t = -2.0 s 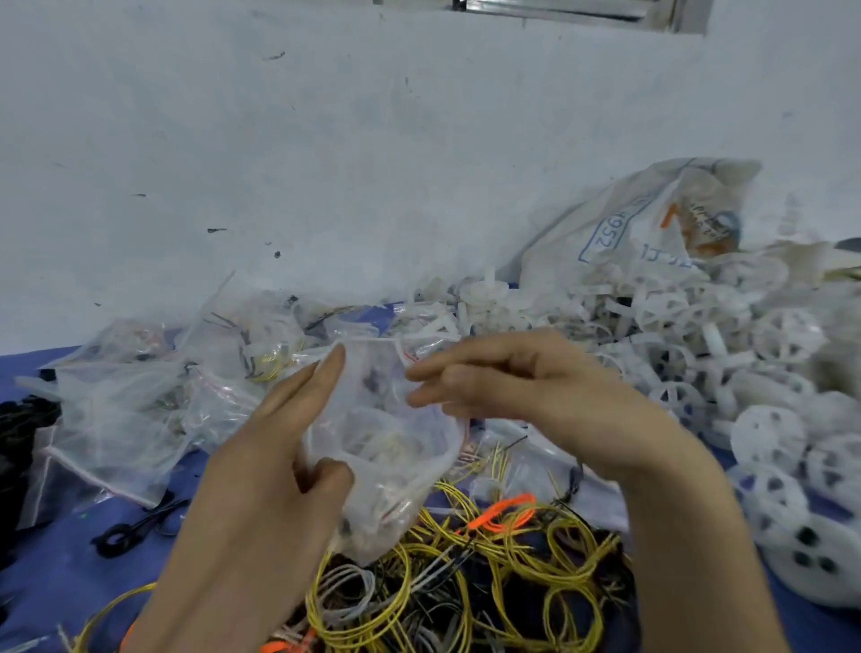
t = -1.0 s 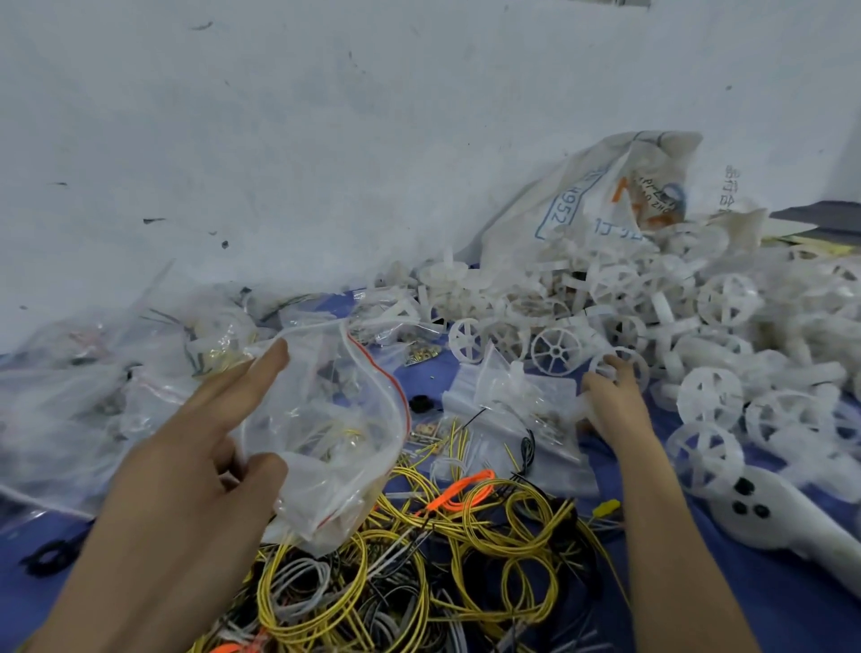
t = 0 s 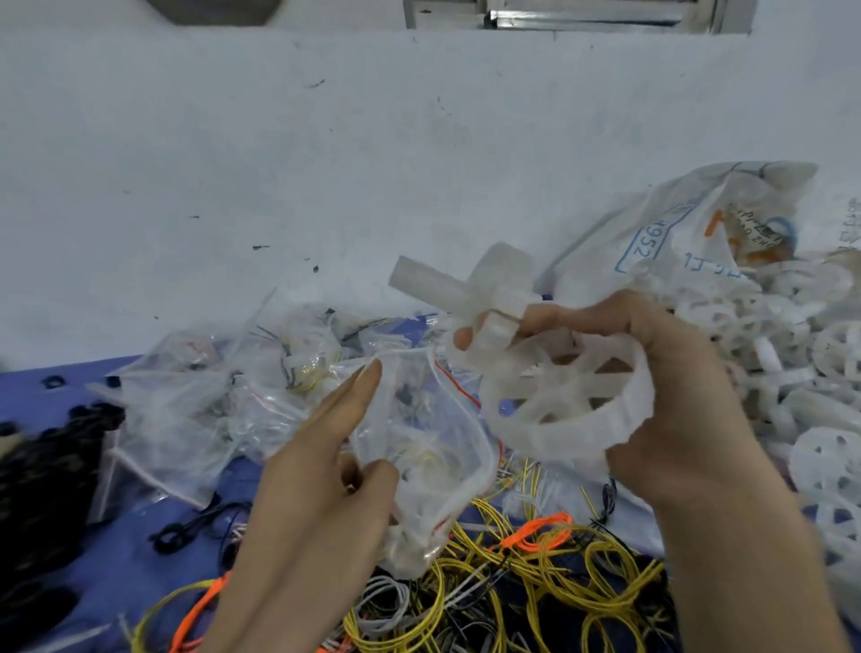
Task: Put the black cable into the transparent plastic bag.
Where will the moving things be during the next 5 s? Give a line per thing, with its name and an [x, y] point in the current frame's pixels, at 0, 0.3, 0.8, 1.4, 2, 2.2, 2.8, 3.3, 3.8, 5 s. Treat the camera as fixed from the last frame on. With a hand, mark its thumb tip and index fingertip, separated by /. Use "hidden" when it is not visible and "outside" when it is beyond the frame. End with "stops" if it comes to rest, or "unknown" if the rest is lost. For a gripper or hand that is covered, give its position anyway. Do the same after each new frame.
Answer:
clear zip bag with red seal: [420, 451] [402, 450] [413, 457] [392, 459] [294, 435] [296, 440] [331, 438] [392, 448] [352, 470] [368, 447]
white plastic spoked wheels: [538, 364] [489, 455] [507, 490] [405, 479] [315, 495] [313, 501] [341, 506] [391, 496] [344, 526] [367, 509]
coiled yellow cable: hidden hidden hidden hidden hidden hidden [504, 443] [447, 411] [397, 455] [528, 411]
coiled orange cable: [541, 533] [541, 533] [541, 533] [541, 533] [541, 533] [541, 533] [529, 503] [448, 510] stops
left hand: [377, 462]/[400, 362] [383, 459]/[385, 361] [386, 466]/[397, 344] [346, 456]/[356, 341] [241, 422]/[195, 303] [240, 422]/[195, 310] [312, 419]/[373, 370] [390, 404]/[409, 401] [287, 369]/[359, 380] [410, 474]/[374, 411]
right hand: [584, 342]/[517, 342] [462, 398]/[460, 442] [444, 400]/[480, 448] [381, 364]/[418, 416] [490, 471]/[507, 485] [452, 552]/[483, 550] [490, 438]/[501, 464] [464, 378]/[459, 414] [396, 400]/[391, 462] [512, 399]/[511, 417]

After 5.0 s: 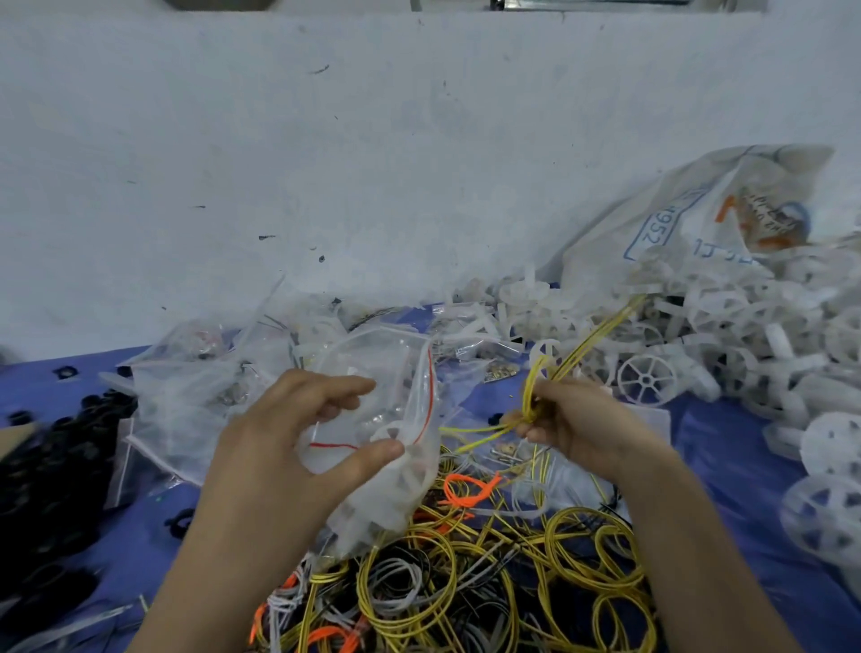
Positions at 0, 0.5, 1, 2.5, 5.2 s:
clear zip bag with red seal: [383, 431] [376, 432] [321, 413] [315, 442] [468, 501]
white plastic spoked wheels: [383, 491] [378, 488] [341, 470] [328, 498] hidden
coiled yellow cable: [538, 397] [473, 471] [509, 433] [467, 474] [465, 415]
coiled orange cable: [470, 490] [470, 490] [500, 448] [409, 480] hidden
left hand: [426, 457]/[388, 396] [377, 446]/[376, 433] [251, 361]/[255, 374] [272, 390]/[272, 382] [526, 513]/[513, 503]
right hand: [522, 385]/[521, 403] [467, 456]/[481, 487] [498, 409]/[509, 442] [444, 459]/[459, 471] [442, 487]/[433, 491]

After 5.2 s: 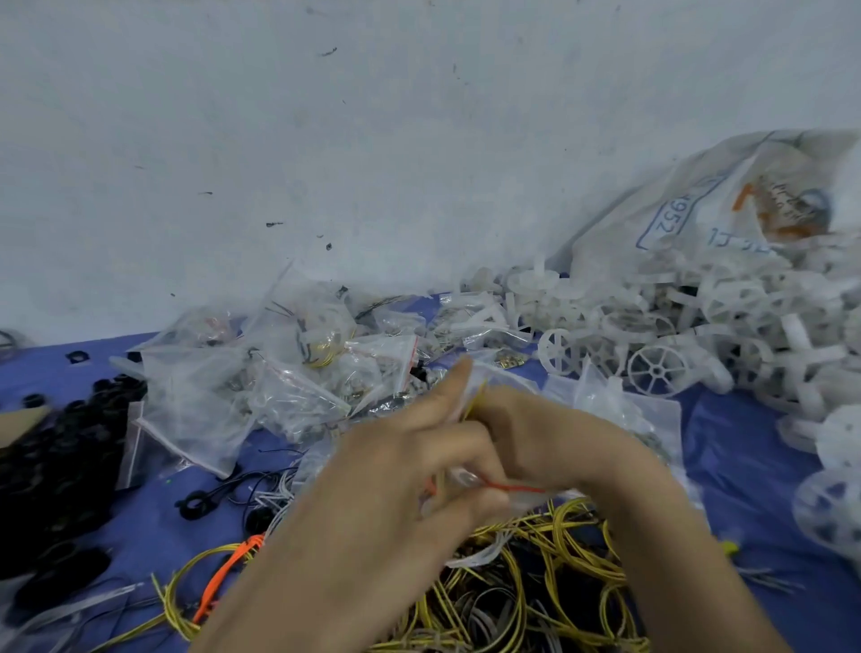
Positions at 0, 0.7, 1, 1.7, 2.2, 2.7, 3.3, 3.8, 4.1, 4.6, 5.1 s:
clear zip bag with red seal: [478, 485] [364, 427] [374, 437] [402, 432] [429, 452] [435, 450] [414, 454] [407, 472] [411, 486] [412, 487] [419, 474]
white plastic spoked wheels: hidden [344, 483] [351, 497] [384, 491] [401, 491] [400, 492] [393, 492] [386, 492] [386, 498] [391, 498] [394, 500]
coiled yellow cable: [474, 401] [395, 444] [413, 457] [444, 459] [466, 471] [465, 469] [458, 491] [457, 495] [460, 506] [460, 507] [459, 498]
coiled orange cable: hidden [400, 433] [415, 447] [446, 448] [468, 463] [466, 457] [461, 473] [464, 473] [465, 485] [464, 491] [463, 480]
left hand: [538, 498]/[523, 487] [323, 370]/[326, 369] [355, 396]/[334, 370] [344, 376]/[349, 377] [403, 387]/[407, 403] [414, 388]/[421, 400] [414, 413]/[383, 380] [415, 435]/[392, 439] [412, 422]/[401, 432] [411, 408]/[399, 438] [402, 405]/[398, 422]
right hand: [450, 472]/[441, 476] [446, 378]/[436, 350] [481, 347]/[469, 353] [492, 365]/[449, 367] [525, 355]/[482, 374] [502, 369]/[465, 375] [451, 423]/[470, 445] [415, 429]/[403, 410] [411, 434]/[401, 437] [402, 423]/[404, 432] [410, 417]/[414, 416]

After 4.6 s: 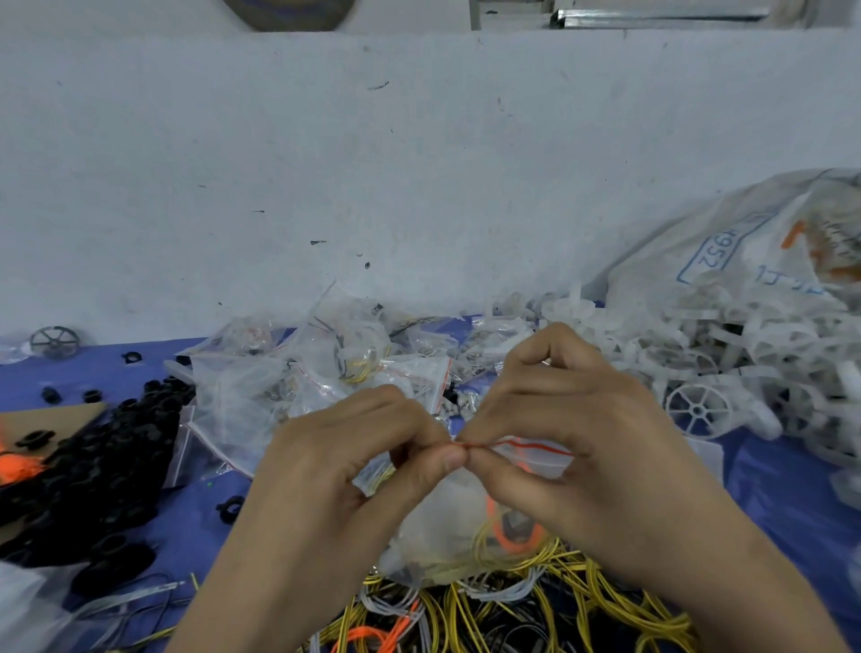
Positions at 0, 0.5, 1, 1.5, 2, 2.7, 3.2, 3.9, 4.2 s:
clear zip bag with red seal: [464, 518] [470, 506] [467, 511] [460, 509] [457, 509] [455, 504] [459, 511] [469, 535] [467, 514]
white plastic spoked wheels: [444, 528] [446, 529] [440, 538] [434, 533] [427, 533] [421, 534] [426, 542] [433, 559] [427, 550]
coiled yellow cable: [511, 543] [510, 534] [503, 534] [493, 534] [485, 527] [480, 520] [481, 525] [482, 549] [478, 531]
coiled orange cable: [515, 528] [514, 516] [506, 512] [500, 512] [492, 508] [486, 512] [485, 512] [489, 535] [487, 517]
left hand: [469, 442]/[453, 469] [458, 438]/[451, 453] [467, 438]/[462, 450] [460, 440]/[453, 455] [452, 442]/[444, 462] [447, 438]/[450, 447] [457, 438]/[463, 447] [490, 451]/[493, 457] [476, 449]/[466, 452]
right hand: [455, 454]/[456, 463] [463, 449]/[466, 449] [455, 443]/[459, 443] [464, 454]/[476, 445] [469, 450]/[477, 439] [516, 389]/[512, 400] [513, 480]/[514, 458] [456, 490]/[460, 512] [475, 456]/[486, 454]

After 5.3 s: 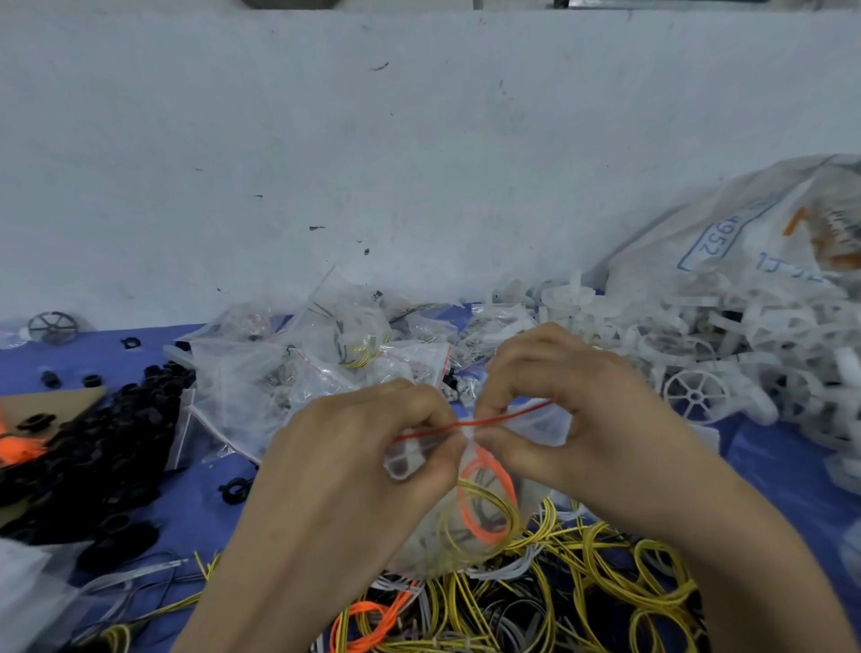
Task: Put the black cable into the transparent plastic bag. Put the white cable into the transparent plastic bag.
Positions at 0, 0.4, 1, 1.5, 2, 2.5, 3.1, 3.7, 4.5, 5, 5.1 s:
clear zip bag with red seal: [471, 498] [469, 501] [467, 491] [466, 491] [458, 462] [493, 476] [413, 325] [299, 303] stops
white plastic spoked wheels: [437, 532] [434, 538] [432, 531] [432, 531] [426, 500] [412, 510] [347, 353] hidden hidden hidden hidden
coiled yellow cable: [479, 517] [474, 520] [472, 518] [473, 516] [486, 495] [473, 499] [348, 285] hidden hidden hidden hidden
coiled orange cable: [487, 498] [485, 501] [480, 500] [479, 498] [495, 484] [513, 499] [451, 283] [271, 294] stops
clear zip bag with red seal: hidden hidden hidden hidden hidden hidden hidden outside [321, 396] [473, 442] [483, 468]
left hand: [480, 442]/[465, 439] [488, 441]/[476, 449] [464, 444]/[453, 467] [460, 438]/[449, 465] [379, 419]/[364, 425] [422, 418]/[401, 428] [110, 405]/[105, 393] outside [379, 400]/[418, 396] [213, 485]/[222, 492] [225, 447]/[245, 455]
right hand: [465, 442]/[478, 436] [470, 448]/[478, 444] [484, 420]/[500, 420] [507, 408]/[526, 407] [556, 383]/[586, 388] [517, 394]/[561, 413] [380, 255]/[365, 286] [399, 339]/[356, 350] [370, 375]/[335, 396] [494, 368]/[466, 372] [496, 390]/[480, 402]

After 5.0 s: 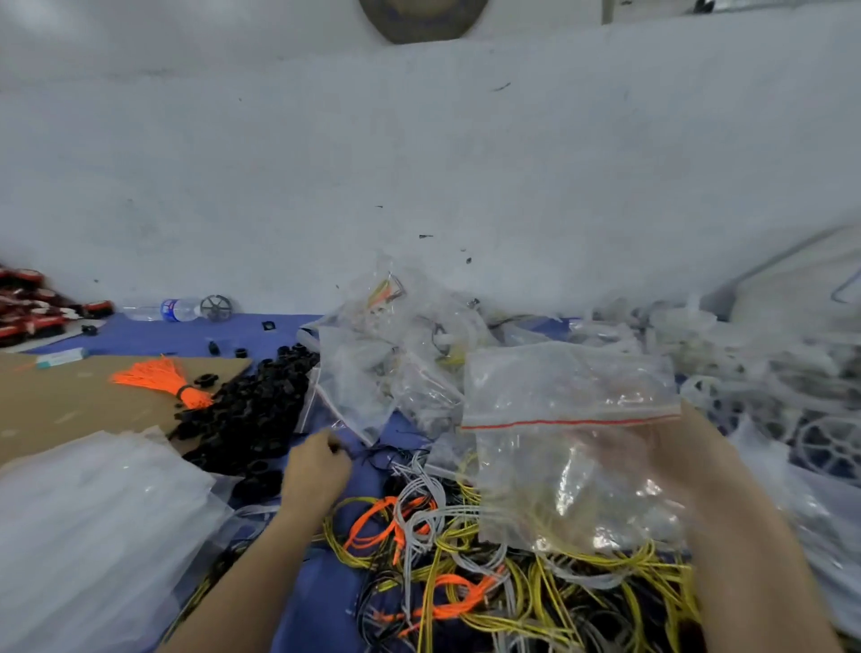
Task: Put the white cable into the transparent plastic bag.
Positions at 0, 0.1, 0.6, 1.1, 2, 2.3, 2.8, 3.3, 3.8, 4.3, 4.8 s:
clear zip bag with red seal: [572, 451] [580, 477] [623, 549] [587, 504] [552, 424] [512, 402] [458, 375] [451, 395] [482, 385] [395, 400] [358, 411]
small black plastic ring: hidden [353, 425] hidden hidden hidden [506, 445] [507, 429] [532, 382] [531, 398] hidden hidden
left hand: [330, 451]/[336, 458] [345, 420]/[361, 430] [582, 458]/[559, 430] [468, 414]/[477, 436] [549, 385]/[546, 408] [500, 379]/[505, 398] [488, 381]/[499, 385] [495, 374]/[513, 376] [509, 384]/[520, 420] [353, 350]/[371, 377] [368, 360]/[373, 339]
right hand: [599, 382]/[570, 383] [599, 405]/[582, 414] [594, 455]/[628, 497] [630, 430]/[632, 418] [574, 388]/[594, 376] [534, 416]/[525, 418] [491, 448]/[482, 432] [527, 380]/[531, 394] [533, 393]/[517, 406] [604, 333]/[579, 344] [472, 445]/[491, 417]

